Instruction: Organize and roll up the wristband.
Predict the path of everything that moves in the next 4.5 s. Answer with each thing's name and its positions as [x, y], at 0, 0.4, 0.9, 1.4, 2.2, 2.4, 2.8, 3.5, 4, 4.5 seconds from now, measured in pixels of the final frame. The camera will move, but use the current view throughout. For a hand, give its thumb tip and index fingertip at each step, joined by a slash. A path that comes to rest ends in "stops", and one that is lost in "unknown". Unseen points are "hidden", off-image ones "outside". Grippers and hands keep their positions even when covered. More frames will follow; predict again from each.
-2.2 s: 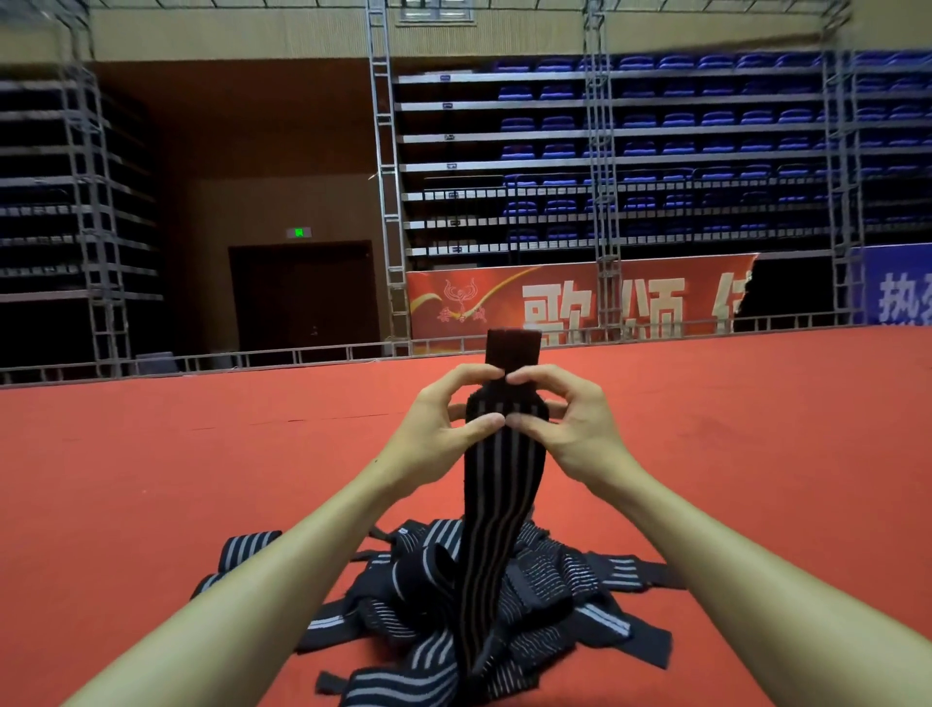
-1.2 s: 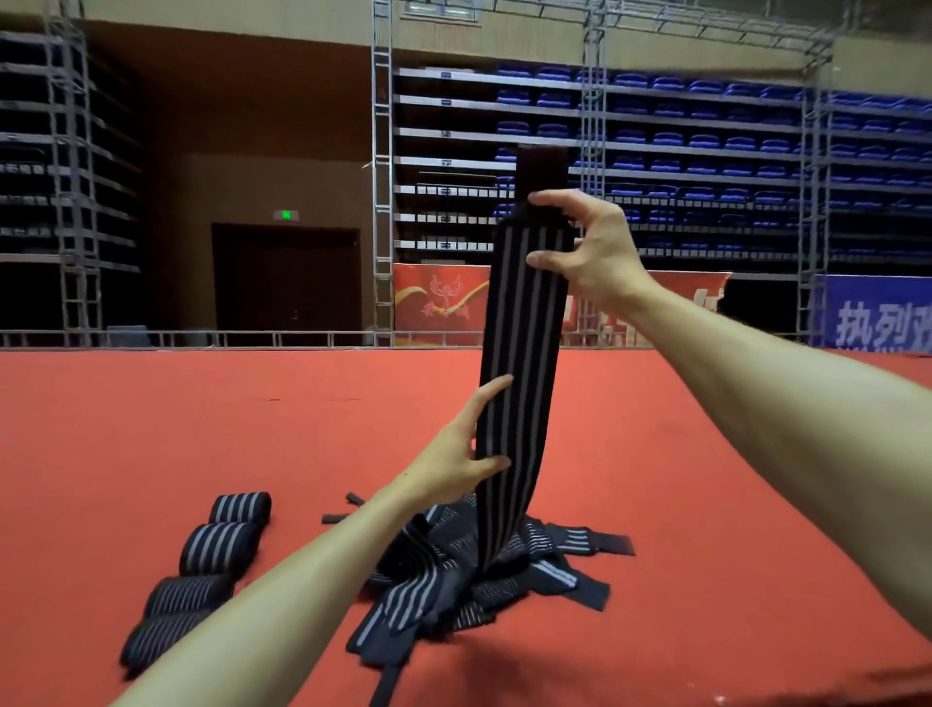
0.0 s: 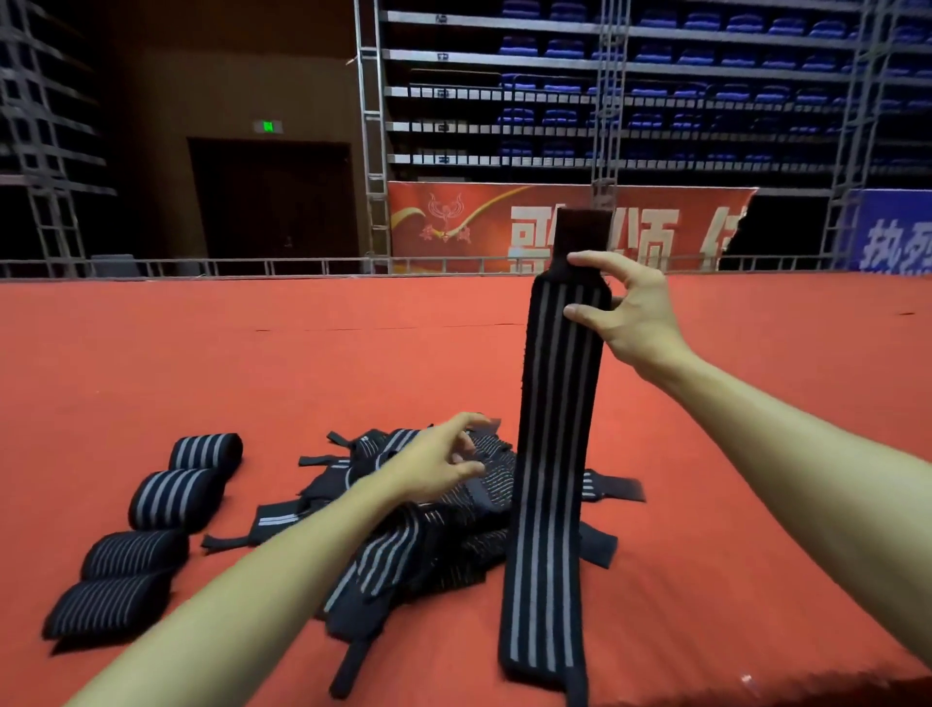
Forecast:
black wrist wrap with grey stripes: [553, 459] [527, 458] [526, 461] [524, 459] [524, 428] [529, 418] [536, 418] [592, 451] [599, 477] [581, 483]
black wrist wrap with grey stripes: [396, 532] [396, 532] [387, 480] [382, 478] [392, 430] [402, 417] [392, 434] [416, 463] [456, 473] [456, 473]
left hand: [484, 467]/[493, 423] [426, 444]/[424, 418] [417, 431]/[413, 413] [409, 443]/[399, 422] [419, 349]/[434, 309] [418, 316]/[434, 269] [423, 340]/[466, 284] [473, 369]/[512, 336] [510, 422]/[527, 398] [418, 472]/[431, 461]
right hand: [563, 311]/[567, 258] [530, 343]/[531, 299] [524, 374]/[523, 334] [511, 371]/[506, 329] [526, 323]/[521, 279] [533, 297]/[533, 252] [540, 261]/[541, 223] [603, 316]/[587, 274] [609, 376]/[594, 342] [567, 365]/[551, 326]

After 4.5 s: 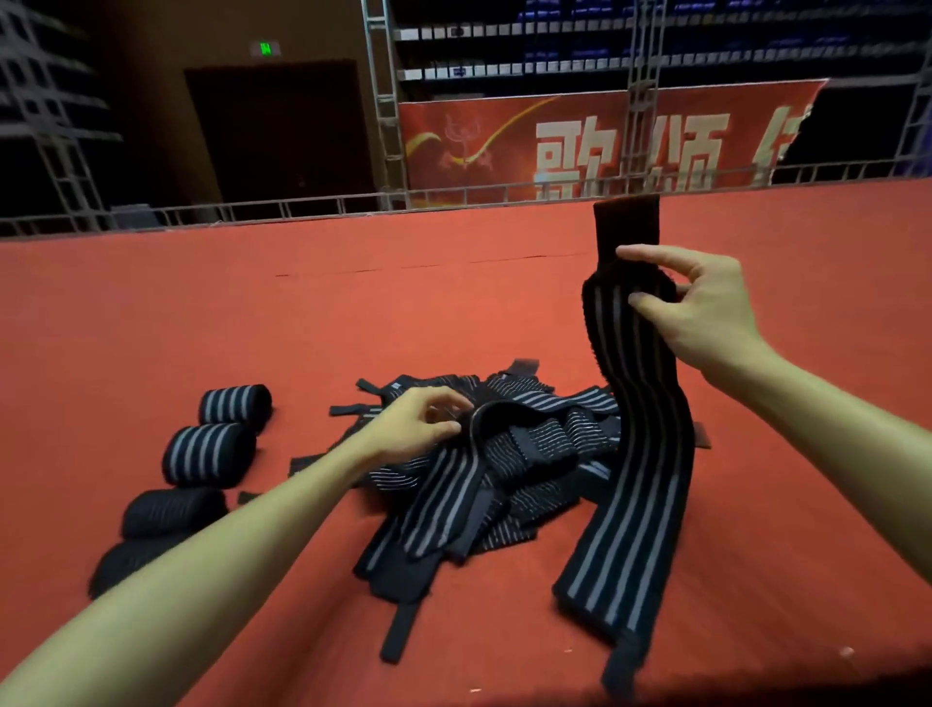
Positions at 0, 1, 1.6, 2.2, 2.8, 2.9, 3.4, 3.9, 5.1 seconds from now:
black wrist wrap with grey stripes: [652, 437] [647, 467] [628, 499] [620, 504] [623, 504] [624, 504] [626, 507] [628, 508] [639, 510]
black wrist wrap with grey stripes: [492, 420] [491, 408] [476, 430] [454, 440] [451, 438] [452, 438] [450, 443] stops
left hand: [458, 423]/[472, 412] [422, 474]/[432, 446] [417, 488]/[424, 461] [389, 489]/[394, 465] [376, 488]/[388, 472] [373, 483]/[384, 467] [374, 518]/[387, 493] [380, 536]/[394, 483] [364, 515]/[385, 492]
right hand: [635, 299]/[617, 251] [584, 344]/[563, 292] [473, 488]/[497, 427] [460, 518]/[486, 445] [460, 518]/[485, 445] [460, 518]/[485, 445] [462, 518]/[487, 446] [464, 516]/[488, 445] [485, 470]/[496, 421]

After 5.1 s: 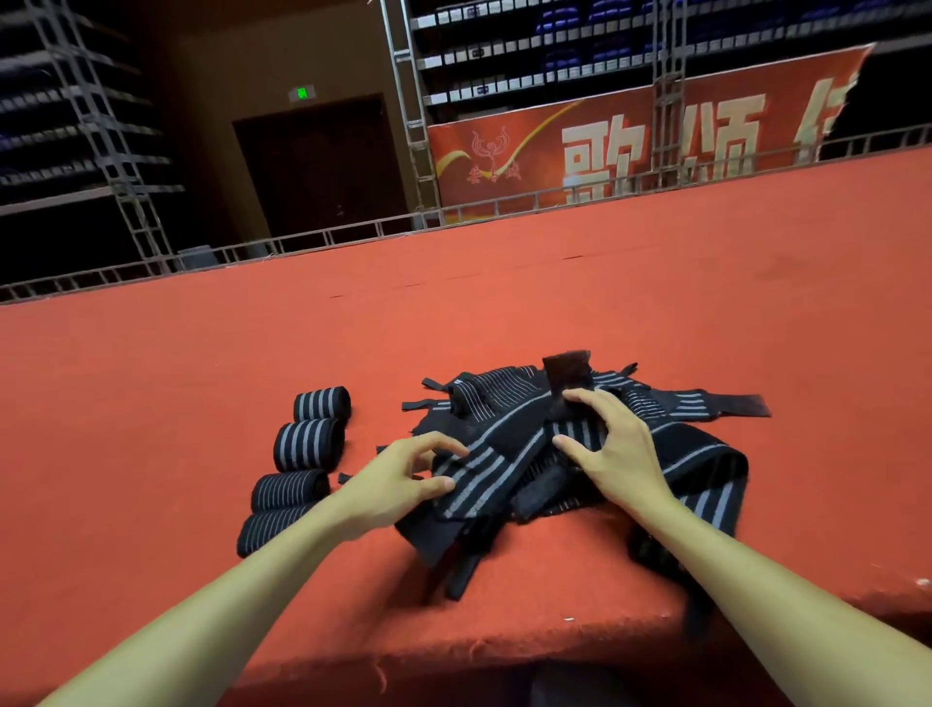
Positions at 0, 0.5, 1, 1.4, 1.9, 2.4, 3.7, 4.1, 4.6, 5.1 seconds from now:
black wrist wrap with grey stripes: [702, 464] [698, 461] [676, 412] [672, 412] [665, 402] [664, 391] [725, 167] [722, 131] [648, 196] [618, 209]
black wrist wrap with grey stripes: [513, 434] [550, 355] [566, 333] [570, 342] [574, 342] [577, 336] [501, 220] [517, 178] [551, 193] [572, 214]
left hand: [455, 479]/[471, 458] [507, 314]/[512, 296] [533, 271]/[535, 266] [536, 266]/[531, 260] [562, 276]/[566, 215] [526, 295]/[579, 242] outside outside outside outside
right hand: [554, 439]/[561, 395] [557, 318]/[570, 255] [573, 297]/[591, 214] [577, 305]/[590, 211] [592, 275]/[594, 205] [582, 270]/[593, 198] outside outside outside outside

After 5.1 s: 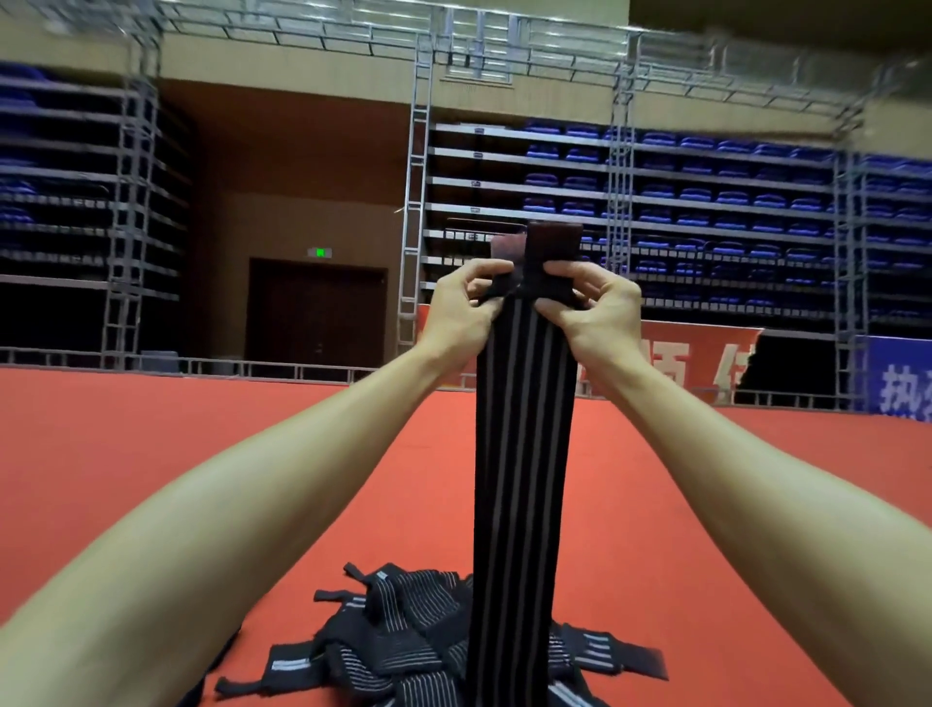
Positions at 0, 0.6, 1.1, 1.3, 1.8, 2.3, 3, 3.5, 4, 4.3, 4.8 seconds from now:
black wrist wrap with grey stripes: [524, 481] [545, 476] [518, 465] [521, 464] [528, 467] [515, 469] [522, 485] [523, 488] [513, 483] [519, 458] [516, 450]
black wrist wrap with grey stripes: [492, 474] [485, 471] [497, 465] [501, 464] [520, 467] [513, 469] [519, 485] [519, 488] [508, 483] [513, 458] [511, 450]
left hand: [505, 299]/[512, 271] [488, 303]/[505, 271] [503, 303]/[513, 273] [492, 310]/[512, 276] [507, 304]/[515, 278] [494, 308]/[496, 296] [503, 332]/[509, 317] [509, 360]/[511, 316] [513, 417]/[515, 353] [522, 516]/[513, 414] [520, 572]/[509, 469]
right hand: [537, 307]/[542, 267] [525, 304]/[544, 264] [525, 296]/[545, 263] [524, 290]/[544, 256] [521, 299]/[541, 268] [536, 309]/[540, 285] [532, 329]/[549, 331] [515, 352]/[520, 322] [512, 336]/[514, 302] [516, 322]/[526, 281] [515, 317]/[528, 276]

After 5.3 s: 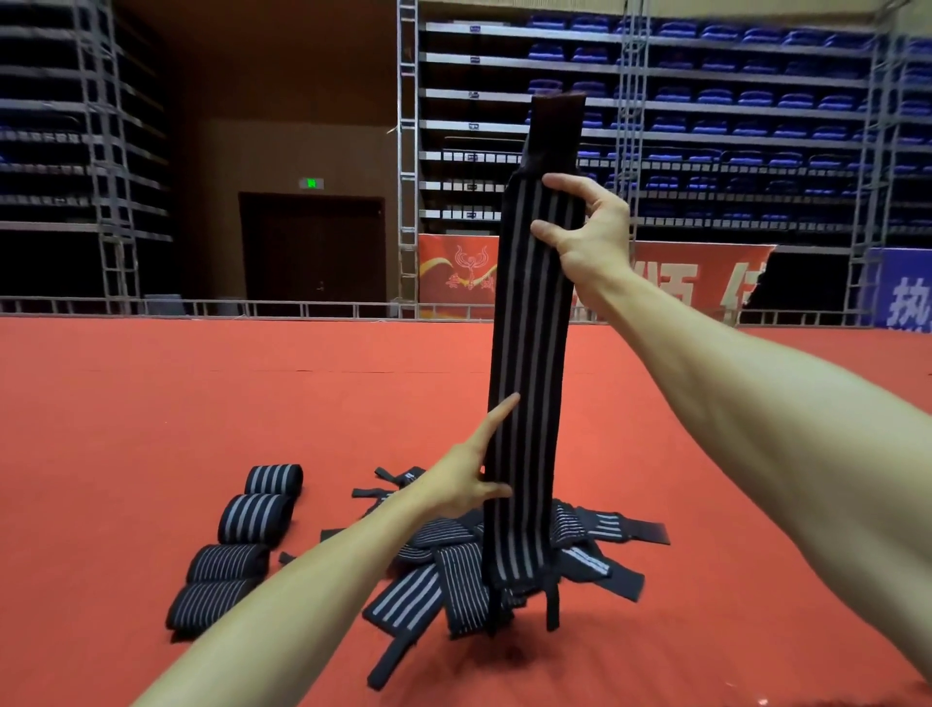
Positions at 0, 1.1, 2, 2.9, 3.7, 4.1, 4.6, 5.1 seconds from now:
black wrist wrap with grey stripes: [529, 364] [502, 449] [486, 566] [475, 482] stops
black wrist wrap with grey stripes: [524, 364] [498, 449] [484, 566] [474, 482] stops
left hand: [511, 484]/[521, 390] [484, 632]/[498, 525] [465, 431]/[449, 432] [465, 410]/[461, 402] [462, 414]/[460, 411] [467, 410]/[470, 405] stops
right hand: [531, 225]/[543, 180] [489, 321]/[496, 278] [467, 473]/[470, 446] [470, 424]/[471, 413] [478, 414]/[478, 404] [479, 415]/[477, 410] [481, 414]/[489, 399] [474, 412]/[475, 405]

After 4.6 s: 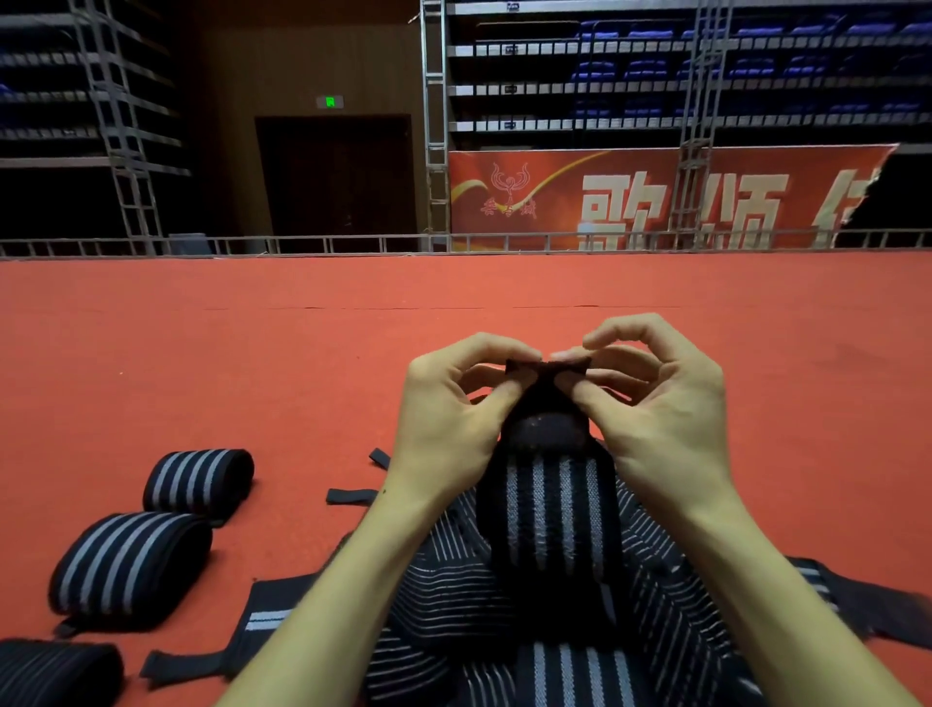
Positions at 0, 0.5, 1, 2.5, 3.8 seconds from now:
black wrist wrap with grey stripes: [553, 539] [551, 537] [547, 535] [557, 517] [554, 506]
black wrist wrap with grey stripes: [550, 539] [549, 537] [544, 535] [554, 517] [552, 506]
right hand: [558, 379]/[583, 348] [544, 377]/[548, 361] [546, 379]/[556, 359] [550, 375]/[556, 348] [546, 363]/[565, 334]

